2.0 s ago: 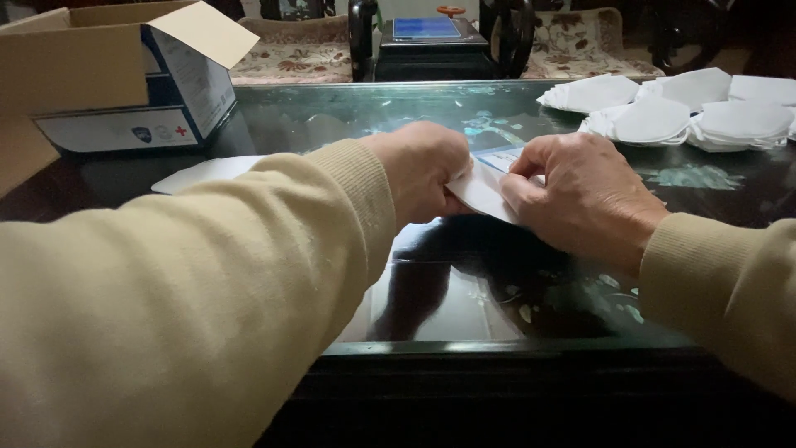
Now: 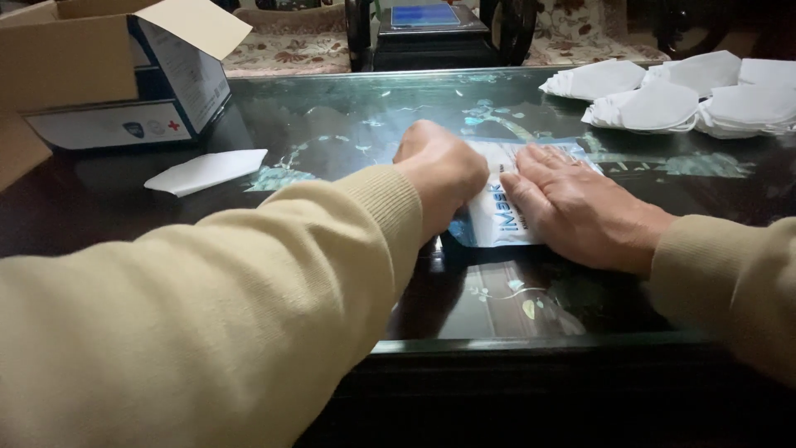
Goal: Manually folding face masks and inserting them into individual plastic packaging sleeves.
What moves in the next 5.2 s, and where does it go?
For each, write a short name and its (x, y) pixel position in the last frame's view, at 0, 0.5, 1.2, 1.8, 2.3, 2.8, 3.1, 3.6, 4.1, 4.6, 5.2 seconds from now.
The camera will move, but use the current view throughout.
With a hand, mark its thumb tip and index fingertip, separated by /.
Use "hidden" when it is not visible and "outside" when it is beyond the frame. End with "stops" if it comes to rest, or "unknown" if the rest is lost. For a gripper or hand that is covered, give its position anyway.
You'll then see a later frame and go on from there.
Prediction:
blue and clear plastic mask sleeve: (522, 193) (524, 193) (737, 202) hidden hidden (751, 195) stops
white folded face mask: (208, 172) (208, 172) (208, 172) (208, 172) (209, 170) (391, 98) (447, 137) (445, 126) (446, 115) (443, 144) (445, 155)
left hand: (445, 155)/(452, 165) (473, 164)/(448, 180) (439, 166)/(439, 169) (331, 142)/(326, 137) (197, 187)/(142, 177) (354, 126)/(354, 126) (419, 139)/(419, 141) (450, 148)/(449, 157) (448, 158)/(450, 161) (395, 120)/(436, 142) (435, 155)/(450, 145)
right hand: (505, 183)/(516, 151) (486, 196)/(494, 161) (740, 199)/(736, 191) unknown

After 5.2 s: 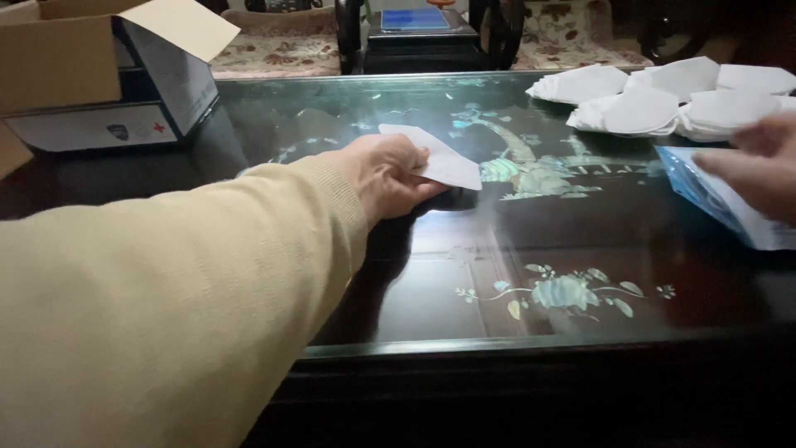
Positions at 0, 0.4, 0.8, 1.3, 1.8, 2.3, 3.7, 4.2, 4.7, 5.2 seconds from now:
blue and clear plastic mask sleeve: (734, 199) (712, 187) (515, 179) (474, 150) (475, 190) (481, 187) (510, 157) hidden hidden hidden
white folded face mask: (435, 157) (434, 154) (459, 157) (458, 172) (457, 161) hidden hidden hidden hidden hidden
left hand: (426, 157)/(440, 148) (426, 158)/(432, 141) (445, 154)/(460, 149) (445, 163)/(454, 174) (467, 123)/(478, 139) (475, 170)/(454, 172) (474, 152)/(465, 156) (325, 121)/(335, 118) (291, 141)/(298, 140) (282, 144)/(286, 142)
right hand: (681, 156)/(721, 138) (709, 194)/(707, 204) (531, 144)/(528, 155) (490, 156)/(495, 169) (479, 143)/(473, 165) (468, 161)/(468, 145) (538, 141)/(545, 148) (623, 208)/(643, 188) (627, 215)/(641, 196) (704, 108)/(684, 77)

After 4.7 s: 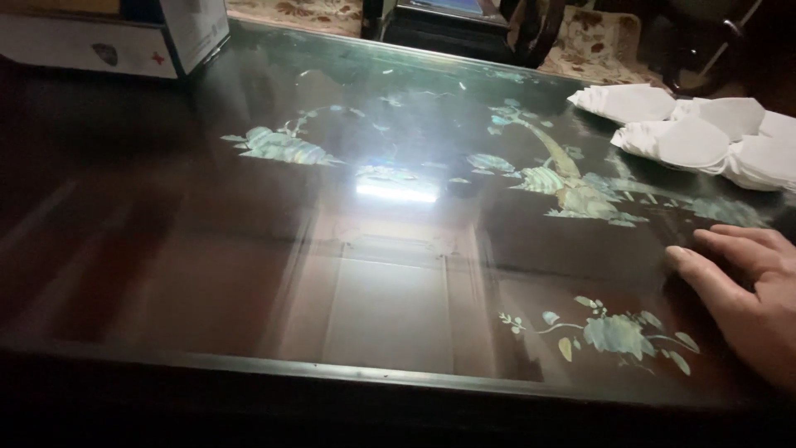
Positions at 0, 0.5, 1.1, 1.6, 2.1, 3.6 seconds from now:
stack of white face masks: (673, 143) (673, 143) (668, 177) (615, 116) (264, 73) (217, 122)
left hand: (328, 107)/(335, 107) (323, 108)/(326, 107) (330, 145)/(335, 147) (577, 76)/(465, 100) (255, 82)/(270, 112) (485, 165)/(490, 167)
right hand: (675, 255)/(689, 236) (755, 154)/(743, 117) (654, 177)/(661, 136) (614, 105)/(588, 110) (645, 171)/(646, 179) (527, 176)/(520, 180)

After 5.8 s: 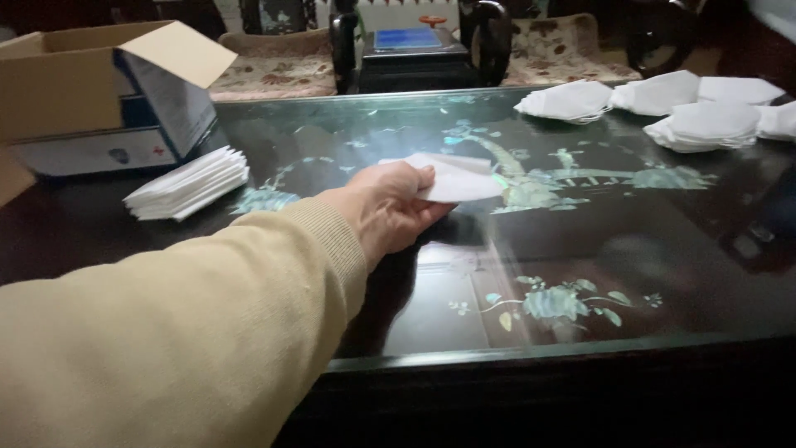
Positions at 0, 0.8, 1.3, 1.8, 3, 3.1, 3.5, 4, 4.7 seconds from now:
white folded face mask: (448, 178) (494, 195) (484, 185) hidden hidden hidden hidden hidden hidden
blue and clear plastic mask sleeve: hidden (518, 165) (530, 185) (522, 213) (694, 201) (710, 196) (711, 192) hidden hidden
white folded face mask: hidden hidden hidden hidden hidden hidden (208, 165) (417, 93) (442, 137)
left hand: (429, 174)/(430, 165) (471, 190)/(476, 182) (488, 177)/(493, 170) (488, 224)/(471, 223) (221, 155)/(210, 163) (207, 184)/(173, 181) (211, 182)/(158, 174) (380, 98)/(378, 104) (451, 168)/(452, 172)

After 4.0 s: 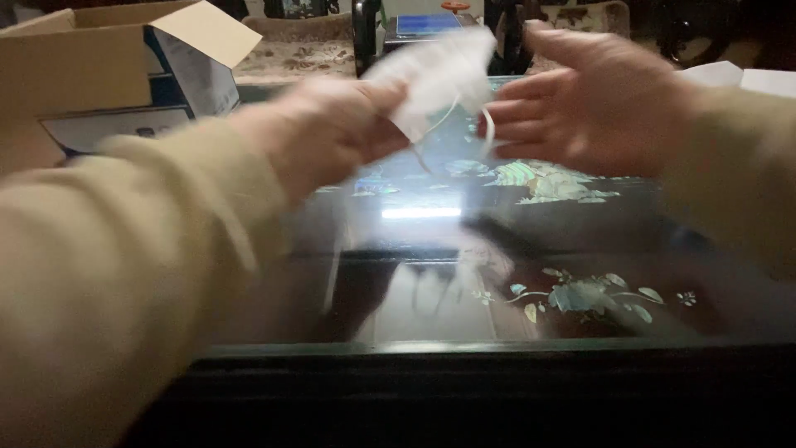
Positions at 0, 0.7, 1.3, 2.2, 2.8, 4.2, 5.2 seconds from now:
blue and clear plastic mask sleeve: hidden hidden hidden (700, 177) (565, 161) (547, 187) (642, 197)
white folded face mask: (433, 77) (456, 124) (477, 134) (461, 164) (464, 157) hidden hidden
left hand: (395, 81)/(393, 88) (464, 157)/(465, 161) (451, 154)/(461, 159) (454, 155)/(454, 152) (459, 139)/(454, 143) (501, 193)/(510, 166) (433, 173)/(429, 168)
right hand: (516, 50)/(496, 91) (476, 153)/(474, 155) (494, 133)/(475, 153) (670, 180)/(708, 181) (540, 165)/(539, 180) (548, 152)/(537, 138) (627, 207)/(641, 214)

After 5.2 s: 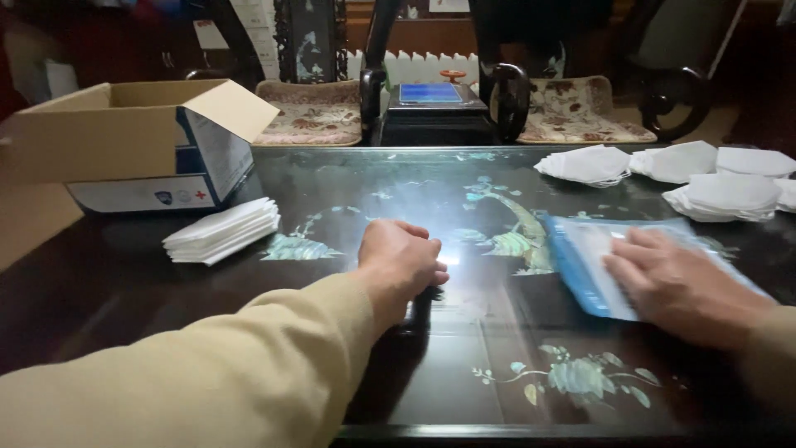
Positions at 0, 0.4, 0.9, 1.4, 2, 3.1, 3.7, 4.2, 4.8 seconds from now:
blue and clear plastic mask sleeve: (628, 268) (743, 274) hidden hidden (744, 237) (744, 237) (746, 260) (522, 238) (539, 248)
white folded face mask: hidden hidden (221, 216) (449, 190) (471, 210) (463, 238) (463, 237) (465, 240) (464, 246)
left hand: (430, 245)/(427, 238) (247, 198)/(243, 192) (207, 234)/(181, 224) (410, 189)/(407, 197) (460, 233)/(462, 240) (458, 236)/(464, 233) (457, 230)/(458, 232) (458, 231)/(462, 227) (449, 228)/(455, 233)
right hand: (614, 277)/(628, 284) (748, 279)/(755, 274) unknown

